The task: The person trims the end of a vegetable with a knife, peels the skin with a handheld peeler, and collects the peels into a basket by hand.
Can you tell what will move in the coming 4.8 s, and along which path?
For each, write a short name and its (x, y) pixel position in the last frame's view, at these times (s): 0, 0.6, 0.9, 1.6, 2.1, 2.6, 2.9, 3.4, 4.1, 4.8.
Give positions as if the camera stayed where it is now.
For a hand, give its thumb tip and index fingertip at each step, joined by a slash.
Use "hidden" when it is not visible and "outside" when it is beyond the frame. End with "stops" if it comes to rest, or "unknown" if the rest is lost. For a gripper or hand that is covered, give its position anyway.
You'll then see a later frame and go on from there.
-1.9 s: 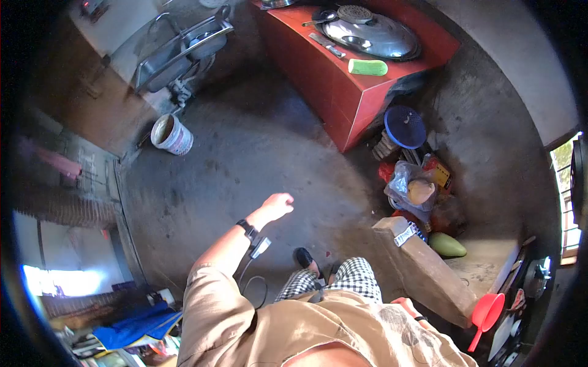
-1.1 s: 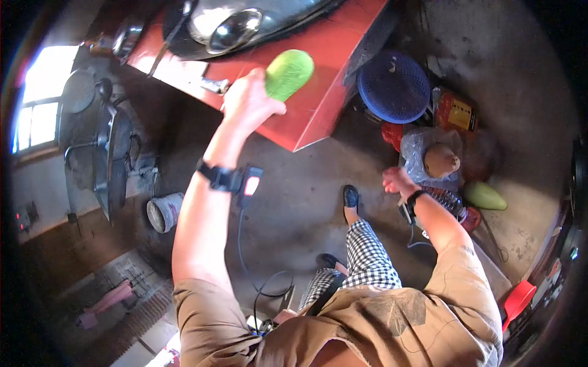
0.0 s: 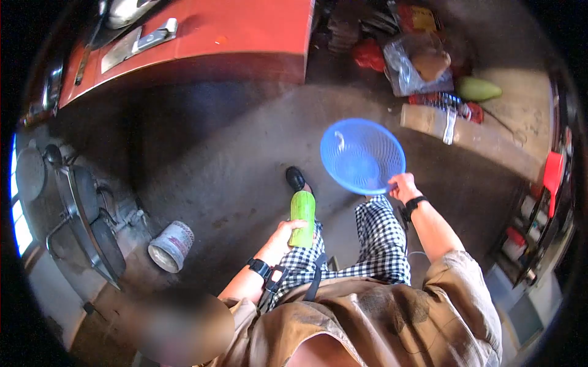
green gourd: (302, 218) (346, 234) (351, 246) (346, 234) (336, 230) (349, 193) (367, 198) (367, 190) (376, 206) (372, 223)
blue plastic basket: (363, 156) (337, 148) stops
small wooden stool: hidden hidden (360, 285) (348, 288) (328, 293) (354, 242) (366, 240) (365, 245) (345, 225) hidden
left hand: (304, 222)/(310, 226) (333, 235)/(331, 238) (338, 246)/(332, 248) (335, 238)/(330, 241) (330, 234)/(329, 236) (343, 199)/(346, 203) (363, 205)/(363, 209) (360, 195)/(359, 197) (370, 204)/(371, 198) (373, 224)/(370, 212)
right hand: (390, 177)/(393, 181) (380, 223)/(378, 219) (382, 292)/(383, 291) (340, 290)/(340, 292) (385, 206)/(383, 205) (395, 167)/(394, 166) (396, 169)/(395, 168) (392, 179)/(392, 177) (387, 218)/(387, 214) (392, 229)/(392, 224)

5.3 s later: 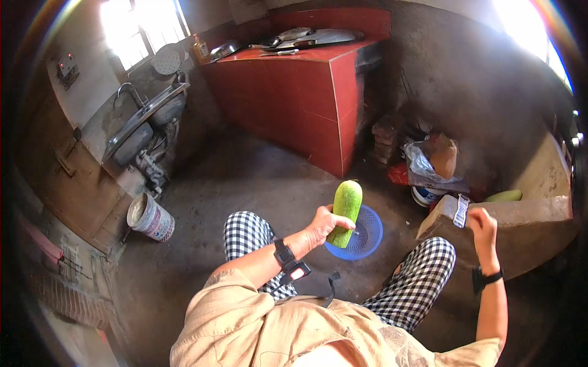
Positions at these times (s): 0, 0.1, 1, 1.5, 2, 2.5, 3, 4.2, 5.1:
green gourd: (345, 213) (335, 200) (289, 171) (289, 165) (324, 195) (324, 235) (333, 239) (336, 231) (335, 229)
serrated steel knife: (279, 52) (279, 52) (269, 55) (285, 64) (567, 224) (428, 233) (329, 225) (329, 228) (353, 231)
left hand: (352, 224)/(352, 213) (344, 208)/(344, 200) (293, 169)/(299, 172) (294, 167)/(297, 166) (329, 197)/(333, 191) (331, 237)/(335, 225) (342, 242)/(342, 228) (339, 245)/(340, 232) (337, 240)/(332, 218)
right hand: (471, 219)/(472, 215) (454, 175)/(454, 170) (289, 60)/(292, 47) (322, 64)/(322, 58) (556, 280)/(564, 242) (377, 245)/(378, 234) (348, 242)/(349, 236) (348, 241)/(345, 232) (367, 248)/(366, 247)

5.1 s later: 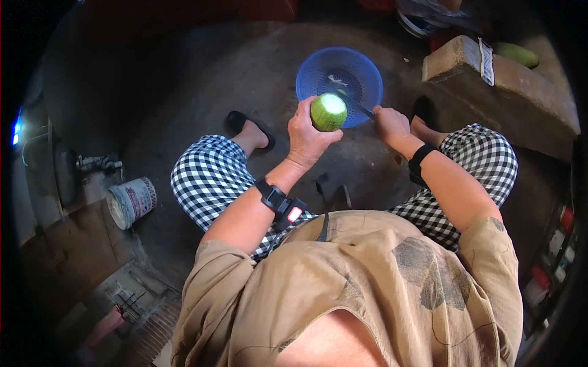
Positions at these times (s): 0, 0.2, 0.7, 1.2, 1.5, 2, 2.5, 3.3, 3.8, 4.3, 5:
green gourd: (328, 114) (324, 112) (324, 110) (330, 114) (326, 114) (329, 113) (327, 139) (321, 135) (311, 104) (292, 87) (311, 93)
serrated steel knife: (354, 102) (356, 88) (321, 122) (354, 112) (331, 98) (353, 104) (351, 99) (377, 82) hidden hidden hidden
small round gourd end slice: hidden hidden hidden hidden hidden (346, 100) (341, 93) (317, 91) (302, 91) stops
left hand: (338, 130)/(317, 98) (334, 127)/(312, 97) (339, 127)/(314, 102) (338, 131)/(318, 99) (334, 132)/(314, 103) (340, 131)/(319, 98) (337, 152)/(341, 122) (333, 144)/(327, 120) (303, 81)/(319, 83) (282, 66)/(300, 67) (298, 73)/(317, 75)
right hand: (380, 120)/(377, 117) (370, 108)/(372, 102) (351, 130)/(351, 123) (376, 124)/(374, 120) (360, 116)/(360, 112) (377, 120)/(374, 114) (378, 118)/(371, 107) (419, 112)/(407, 89) unknown

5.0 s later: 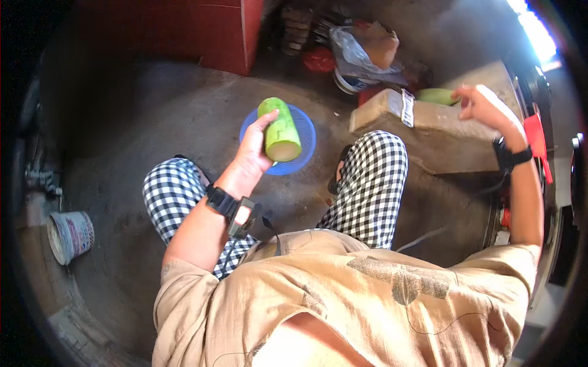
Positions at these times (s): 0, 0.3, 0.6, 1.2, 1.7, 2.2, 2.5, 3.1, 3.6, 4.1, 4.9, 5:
green gourd: (279, 129) (281, 147) (275, 152) (277, 150) (285, 142) (286, 148) (287, 147) (296, 167) (298, 157) (289, 144) (291, 137) (292, 136)
metal peeler with grater holes: (407, 107) (407, 107) (407, 107) (405, 78) (354, 128) (342, 125) (342, 125) (353, 144) (349, 131) (349, 127) (342, 136) (339, 132)
left hand: (275, 111)/(284, 117) (278, 134)/(287, 139) (273, 141)/(280, 146) (279, 140)/(283, 145) (280, 127)/(292, 132) (296, 143)/(295, 139) (297, 142)/(295, 137) (302, 155)/(312, 161) (296, 139)/(310, 147) (285, 126)/(300, 136) (291, 117)/(307, 122) (290, 115)/(305, 119)
right hand: (460, 114)/(453, 97) (397, 112)/(401, 116) (401, 119)/(401, 124) (401, 92)/(402, 94) (360, 116)/(359, 116) (353, 105)/(346, 105) (348, 115)/(343, 98) (354, 141)/(352, 129) (354, 137)/(351, 125) (350, 108)/(350, 106) (327, 84)/(342, 93) (324, 84)/(339, 93)

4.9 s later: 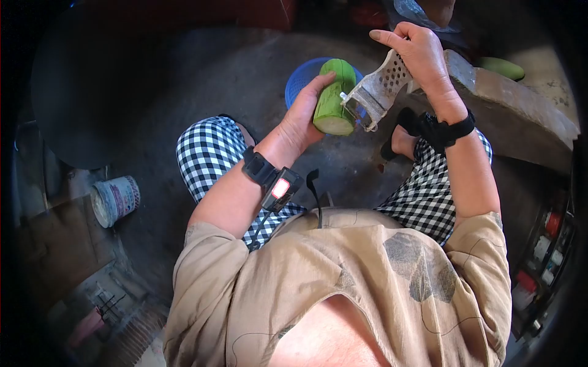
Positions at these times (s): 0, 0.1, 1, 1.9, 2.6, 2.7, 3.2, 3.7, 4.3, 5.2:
green gourd: (335, 96) (336, 95) (342, 105) (341, 108) (349, 116) (350, 115) (350, 108) (339, 88) (320, 82) (333, 94)
metal peeler with grater holes: (381, 87) (379, 89) (373, 93) (367, 100) (369, 89) (369, 87) (376, 71) (394, 89) (387, 97) (357, 90)
left hand: (334, 74)/(355, 81) (333, 71)/(353, 78) (340, 81)/(360, 89) (339, 84)/(357, 94) (343, 90)/(367, 109) (344, 92)/(367, 112) (345, 91)/(362, 107) (340, 75)/(346, 76) (315, 66)/(328, 73) (327, 73)/(346, 80)
right hand: (374, 37)/(394, 49) (372, 37)/(391, 50) (371, 41)/(383, 52) (359, 47)/(370, 53) (358, 47)/(369, 52) (363, 45)/(370, 49) (384, 43)/(393, 52) (358, 47)/(357, 48) (363, 61)/(366, 60) (354, 43)/(363, 53)

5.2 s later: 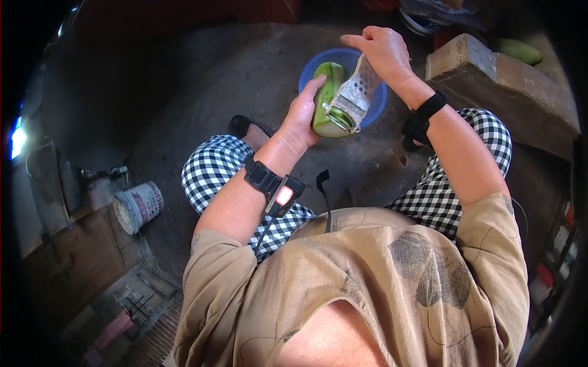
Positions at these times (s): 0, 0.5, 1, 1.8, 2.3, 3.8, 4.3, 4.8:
green gourd: (331, 99) (334, 103) (335, 106) (346, 118) (332, 101) (313, 85) (329, 98) (334, 103)
metal peeler with grater holes: (356, 92) (360, 94) (360, 99) (374, 80) (379, 58) (360, 100) stops
left hand: (321, 77)/(343, 80) (328, 80)/(350, 84) (328, 81)/(350, 87) (340, 95)/(361, 109) (319, 77)/(350, 91) (306, 69)/(315, 68) (322, 77)/(338, 82) (328, 79)/(347, 86)
right hand: (347, 38)/(359, 47) (348, 42)/(369, 52) (346, 47)/(367, 56) (364, 32)/(382, 43) (391, 21)/(403, 32) (341, 63)/(349, 70) (346, 42)/(366, 52) (344, 48)/(364, 55)

